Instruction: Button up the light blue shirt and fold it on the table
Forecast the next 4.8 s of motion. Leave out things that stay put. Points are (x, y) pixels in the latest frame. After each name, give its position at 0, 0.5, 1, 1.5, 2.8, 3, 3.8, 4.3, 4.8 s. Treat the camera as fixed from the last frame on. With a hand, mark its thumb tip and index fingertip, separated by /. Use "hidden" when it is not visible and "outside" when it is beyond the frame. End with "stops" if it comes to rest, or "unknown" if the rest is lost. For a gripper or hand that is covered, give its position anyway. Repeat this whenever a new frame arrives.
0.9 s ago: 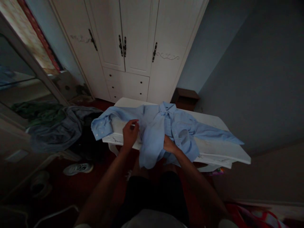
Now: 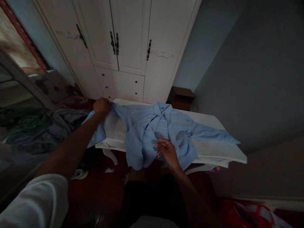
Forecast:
left hand: (112, 103)/(109, 105) (120, 130)/(121, 129) (130, 153)/(130, 155) (142, 159)/(141, 158) (129, 161)/(127, 156) (137, 161)/(135, 155) (114, 170)/(114, 174) (120, 150)/(119, 148) (136, 107)/(136, 106)
right hand: (158, 145)/(157, 141) (128, 146)/(129, 143) (127, 146)/(131, 148) (136, 146)/(143, 150) (173, 152)/(171, 151) (175, 154)/(172, 153) (167, 159)/(166, 157) (183, 140)/(182, 139) (180, 115)/(179, 114)

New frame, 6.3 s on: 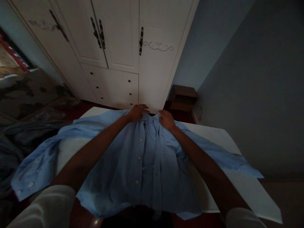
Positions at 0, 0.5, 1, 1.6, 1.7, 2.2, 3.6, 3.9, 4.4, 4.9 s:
light blue shirt: (147, 156) (148, 155) (148, 155) (146, 164) (146, 164) (148, 163) (146, 173) (148, 169) stops
left hand: (141, 115)/(148, 113) (147, 112)/(146, 110) (144, 112)/(143, 110) (120, 226)/(125, 219) outside (138, 225)/(138, 205) outside (134, 219)/(135, 205) (139, 207)/(141, 205) (138, 216)/(140, 217)
right hand: (160, 117)/(158, 112) (157, 127)/(152, 121) (153, 144)/(153, 133) (165, 214)/(165, 192) (166, 223)/(165, 204) (159, 227)/(160, 213) outside outside outside outside

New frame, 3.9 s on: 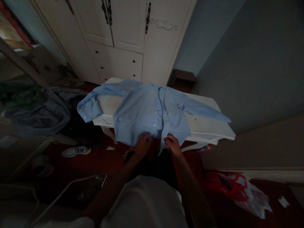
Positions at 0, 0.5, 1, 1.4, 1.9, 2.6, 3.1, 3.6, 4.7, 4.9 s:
light blue shirt: (158, 113) (159, 112) (159, 111) (159, 110) (161, 109) (162, 108) (161, 108) stops
left hand: (151, 139)/(150, 134) (153, 134)/(154, 134) (154, 134)/(154, 136) (157, 139)/(156, 142) (161, 137)/(161, 140) (162, 135)/(163, 137) (161, 136)/(163, 137) (161, 138)/(164, 135) (159, 134)/(160, 132) (159, 134)/(160, 132)
right hand: (164, 138)/(165, 141) (162, 139)/(162, 142) (162, 138)/(162, 141) (161, 140)/(159, 139) (165, 139)/(162, 136) stops

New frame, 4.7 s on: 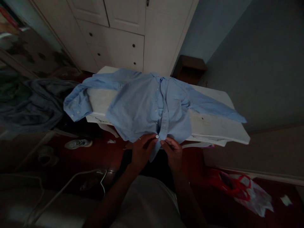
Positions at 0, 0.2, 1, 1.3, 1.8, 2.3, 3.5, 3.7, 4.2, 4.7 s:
left hand: (156, 140)/(157, 137) (156, 140)/(158, 137) (154, 142)/(159, 141) (154, 142)/(158, 140) (155, 142)/(160, 140) (156, 141)/(160, 139) (155, 138)/(156, 140) (155, 138)/(155, 141) (155, 138)/(153, 143) (155, 139)/(153, 143)
right hand: (161, 142)/(160, 139) (161, 142)/(160, 140) (161, 140)/(160, 140) (166, 137)/(166, 138) (163, 140)/(160, 139) (163, 142)/(160, 138) (158, 142)/(156, 138) stops

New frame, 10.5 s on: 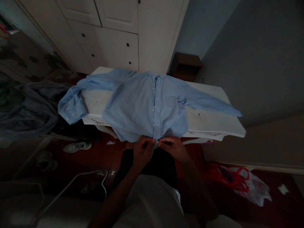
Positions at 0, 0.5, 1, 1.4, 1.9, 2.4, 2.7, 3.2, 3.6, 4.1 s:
left hand: (155, 140)/(154, 143) (154, 141)/(154, 144) (145, 139)/(142, 138) (127, 130)/(114, 127) (111, 127)/(109, 131) (105, 131)/(104, 129) (111, 132)/(108, 129) (151, 129)/(153, 126) (150, 127)/(154, 126) (153, 126)/(155, 125)
right hand: (158, 143)/(157, 144) (157, 143)/(157, 143) (169, 140)/(173, 138) (179, 139)/(180, 136) (191, 140)/(192, 142) (191, 140)/(191, 140) (191, 140)/(192, 140) (160, 125)/(148, 123) (159, 124)/(155, 126) (158, 124)/(157, 126)

